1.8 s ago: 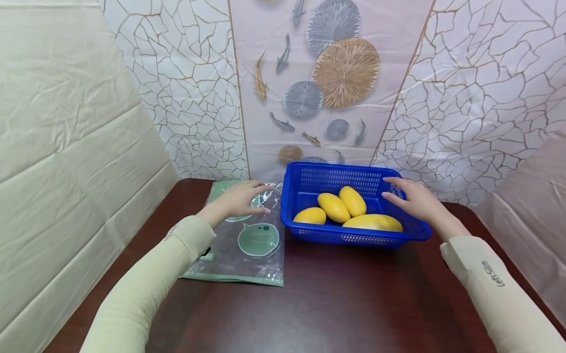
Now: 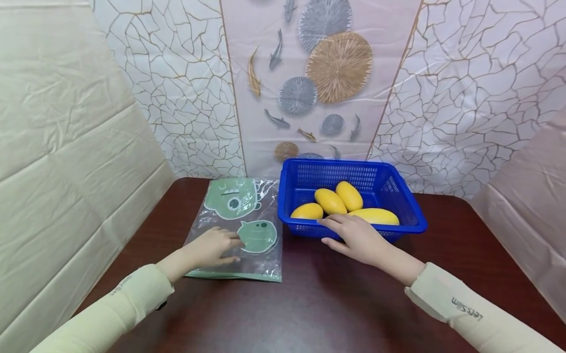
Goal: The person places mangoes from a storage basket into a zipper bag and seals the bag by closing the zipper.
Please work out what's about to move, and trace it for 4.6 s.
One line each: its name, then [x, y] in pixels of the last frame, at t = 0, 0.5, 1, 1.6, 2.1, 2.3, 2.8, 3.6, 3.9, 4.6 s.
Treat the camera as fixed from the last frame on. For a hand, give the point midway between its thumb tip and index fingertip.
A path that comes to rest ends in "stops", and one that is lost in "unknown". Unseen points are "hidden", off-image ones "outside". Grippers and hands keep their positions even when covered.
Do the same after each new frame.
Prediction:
left hand: [249, 251] [245, 262] [242, 270] [241, 272] [238, 267] [238, 264] [241, 261] [248, 270] [248, 280] [247, 282]
right hand: [325, 231] [313, 252] [300, 272] [282, 288] [279, 286] [278, 277] [272, 263] [265, 247] [261, 236] [255, 229]

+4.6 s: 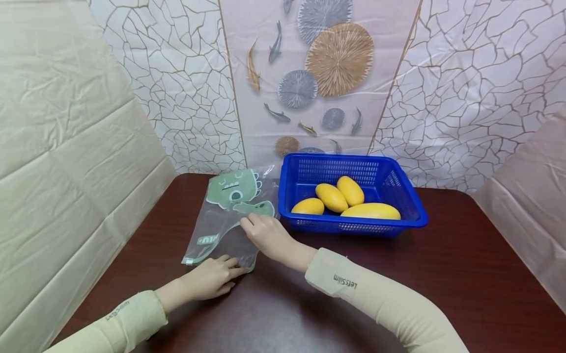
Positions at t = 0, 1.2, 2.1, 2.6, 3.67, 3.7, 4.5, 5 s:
left hand: [248, 276] [250, 274] [247, 275] [245, 272] [250, 280] [250, 279] [255, 249] [279, 217]
right hand: [255, 224] [265, 242] [249, 233] [245, 234] [271, 243] [272, 243] [302, 245] [316, 243]

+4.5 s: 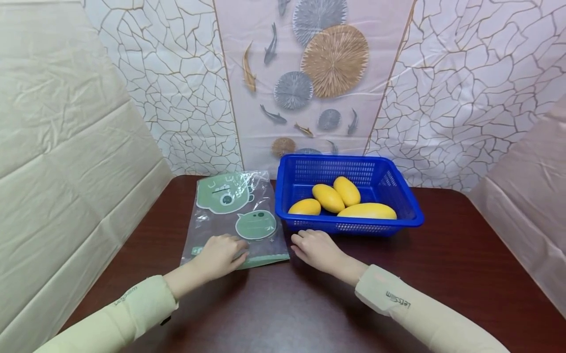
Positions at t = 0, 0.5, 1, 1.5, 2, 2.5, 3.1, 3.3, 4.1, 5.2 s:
left hand: [252, 251] [276, 218] [303, 212] [307, 195] [317, 187] [313, 188] [314, 192] stops
right hand: [300, 245] [313, 244] [320, 237] [333, 218] [342, 209] [350, 200] [359, 191] [359, 187] [343, 199] [369, 209]

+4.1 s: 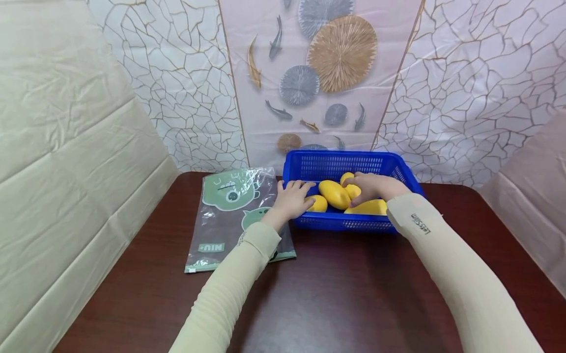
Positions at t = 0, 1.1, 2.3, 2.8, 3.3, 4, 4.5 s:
large yellow mango: [372, 209] [371, 210] hidden [364, 206] [363, 204] [360, 200] [359, 192]
right hand: [350, 196] [376, 206] unknown

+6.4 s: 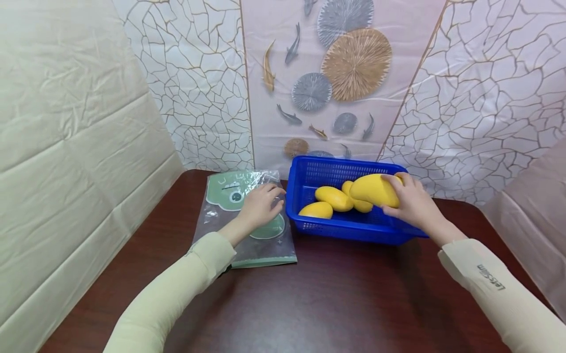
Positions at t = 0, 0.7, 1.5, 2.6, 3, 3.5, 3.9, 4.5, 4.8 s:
large yellow mango: [377, 190] [376, 194] [375, 199] [366, 209] [361, 213] [349, 221] [335, 233] [320, 252] [319, 256]
left hand: [289, 198] [283, 215] [278, 235] [257, 251] [243, 257] [233, 262] stops
right hand: [387, 191] [385, 196] [387, 199] [380, 210] [374, 215] [363, 222] [348, 233] [333, 250] [331, 255]

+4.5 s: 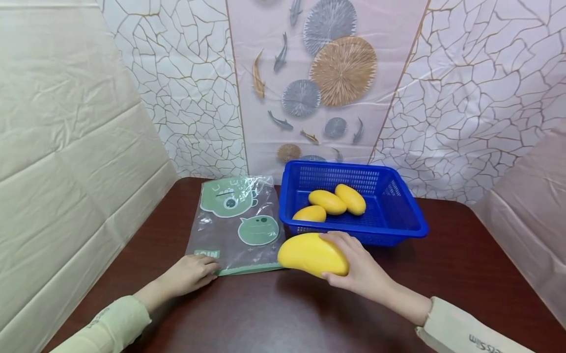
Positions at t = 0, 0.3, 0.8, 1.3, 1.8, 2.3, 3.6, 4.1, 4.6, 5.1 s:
large yellow mango: [313, 255] [312, 259] [309, 262] [305, 276] [296, 280] [279, 284] [269, 268] [263, 271] [254, 271] [248, 273]
left hand: [225, 271] [225, 271] [223, 266] [224, 264] [224, 257] [225, 250] stops
right hand: [326, 253] [324, 258] [320, 263] [311, 274] [308, 276] [292, 280] [281, 268] [275, 275] [265, 283] [260, 287]

